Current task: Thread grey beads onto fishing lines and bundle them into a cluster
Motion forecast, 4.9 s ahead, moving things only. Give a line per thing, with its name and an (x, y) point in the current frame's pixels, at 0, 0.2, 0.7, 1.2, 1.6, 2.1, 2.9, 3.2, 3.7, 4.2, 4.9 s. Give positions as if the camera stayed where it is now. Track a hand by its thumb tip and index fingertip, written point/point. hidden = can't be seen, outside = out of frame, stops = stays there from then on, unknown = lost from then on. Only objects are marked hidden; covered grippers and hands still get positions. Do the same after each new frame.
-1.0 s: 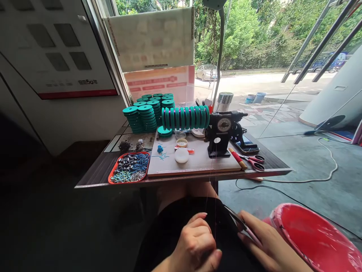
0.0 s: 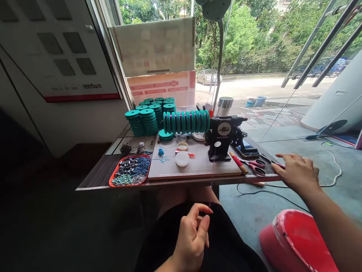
thin pink fishing line with beads: (210, 202) (212, 204) (228, 208) (290, 209) (258, 176) (251, 175) (248, 176) (249, 175) (245, 174) (249, 173) (258, 183)
left hand: (209, 214)/(212, 215) (208, 209)/(210, 212) (226, 213)/(230, 207) (289, 208)/(286, 216) (264, 172)/(271, 176) (247, 188)/(253, 191) (258, 181)/(246, 181) (258, 176)/(249, 178) (246, 169)/(243, 174) (255, 175)/(248, 179) (252, 185)/(262, 186)
right hand: (270, 156)/(273, 162) (221, 194)/(211, 189) (239, 216)/(237, 221) unknown

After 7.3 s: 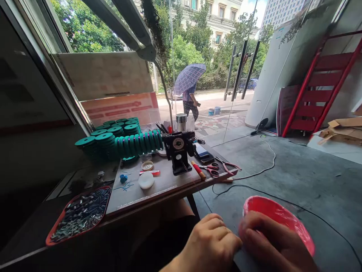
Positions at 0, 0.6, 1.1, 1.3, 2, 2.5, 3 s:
thin pink fishing line with beads: (240, 239) (225, 232) (206, 223) (206, 224) (208, 226) (207, 225) (219, 226)
left hand: (237, 241)/(239, 254) (228, 234)/(231, 242) (225, 236)/(229, 240) (220, 233)/(226, 239) (224, 235)/(228, 243) (227, 231)/(229, 238) (228, 237)/(233, 244)

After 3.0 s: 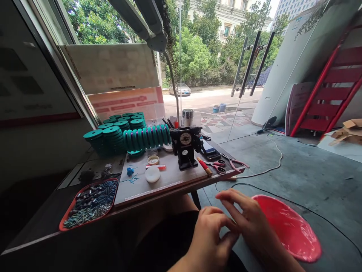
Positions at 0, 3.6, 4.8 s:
thin pink fishing line with beads: (227, 221) (198, 227) (205, 213)
left hand: (237, 232)/(241, 239) (204, 229)/(213, 239) (204, 196)/(198, 191)

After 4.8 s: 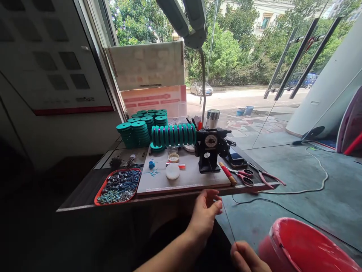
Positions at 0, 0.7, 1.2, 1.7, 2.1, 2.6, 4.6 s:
thin pink fishing line with beads: (227, 219) (235, 206) (229, 183) (223, 168) (226, 166) (202, 159) (242, 186)
left hand: (228, 201)/(220, 194) (211, 156)/(213, 156) (209, 158)/(209, 158) (212, 161)/(212, 167) (211, 164)/(212, 169) (210, 166)/(214, 169) (216, 164)/(215, 166)

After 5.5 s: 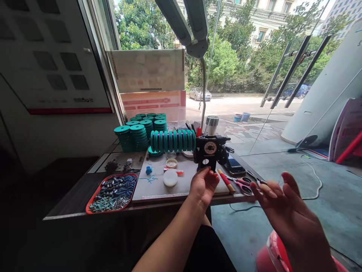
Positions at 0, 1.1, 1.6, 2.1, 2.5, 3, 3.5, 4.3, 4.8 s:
thin pink fishing line with beads: (235, 181) (206, 164) (211, 170) (213, 171) (217, 176) (228, 179) (224, 181) (217, 165) (207, 163)
left hand: (208, 168)/(208, 169) (208, 171)/(214, 175) (211, 169)/(210, 169) (213, 168)/(210, 170) (213, 170)/(209, 172) (213, 173)/(212, 173) (225, 178)/(224, 183) (213, 166)/(214, 170) (213, 174)/(216, 174)
right hand: (281, 183)/(282, 174) (201, 161)/(203, 159) (219, 169)/(212, 171) (216, 175)/(207, 171) (225, 172)/(228, 174) (256, 176)/(249, 169) (232, 188)/(228, 176) (224, 166)/(224, 170) (204, 163)/(205, 159)

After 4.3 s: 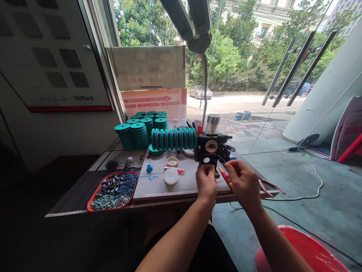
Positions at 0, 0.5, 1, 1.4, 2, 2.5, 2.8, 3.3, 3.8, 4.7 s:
thin pink fishing line with beads: (219, 164) (208, 162) (215, 170) (215, 169) (218, 170) (224, 174) (228, 185) (232, 190) (228, 192) (224, 186)
left hand: (214, 165)/(215, 169) (215, 173)/(218, 173) (210, 163)/(214, 166) (213, 164)/(213, 169) (208, 162)/(210, 164) (204, 160)/(205, 159) (208, 160)/(210, 160) (213, 164)/(215, 165) (210, 157)/(213, 158) (214, 163)/(219, 165)
right hand: (226, 165)/(226, 169) (206, 161)/(207, 158) (212, 169)/(214, 170) (211, 168)/(214, 170) (231, 163)/(230, 170) (245, 168)/(244, 173) (247, 187)/(244, 189) (247, 199)/(244, 206) (242, 206)/(240, 213) (232, 203)/(231, 210)

